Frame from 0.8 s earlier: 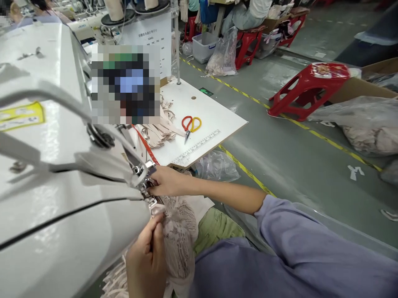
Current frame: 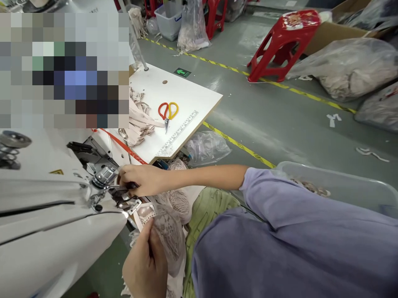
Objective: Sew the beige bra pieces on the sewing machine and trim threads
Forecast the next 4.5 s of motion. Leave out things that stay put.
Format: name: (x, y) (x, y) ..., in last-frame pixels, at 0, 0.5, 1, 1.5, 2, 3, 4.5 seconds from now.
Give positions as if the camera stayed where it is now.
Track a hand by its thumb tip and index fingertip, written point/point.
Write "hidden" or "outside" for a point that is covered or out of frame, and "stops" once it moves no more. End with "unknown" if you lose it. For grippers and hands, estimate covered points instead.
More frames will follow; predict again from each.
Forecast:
beige lace bra: (167, 225) (168, 221) (161, 225) (163, 214) (164, 211) (160, 223) (215, 223)
left hand: (153, 231)/(151, 220) (153, 227)/(150, 214) (146, 238)/(143, 221) (163, 224)/(147, 212) (160, 218)/(144, 206) (129, 231)/(140, 239) (188, 222)/(201, 213)
right hand: (126, 193)/(125, 191) (130, 190)/(125, 189) (131, 193)/(135, 192) (131, 190)/(128, 192) (129, 187)/(124, 189) (124, 190)/(121, 189) (150, 196)/(154, 191)

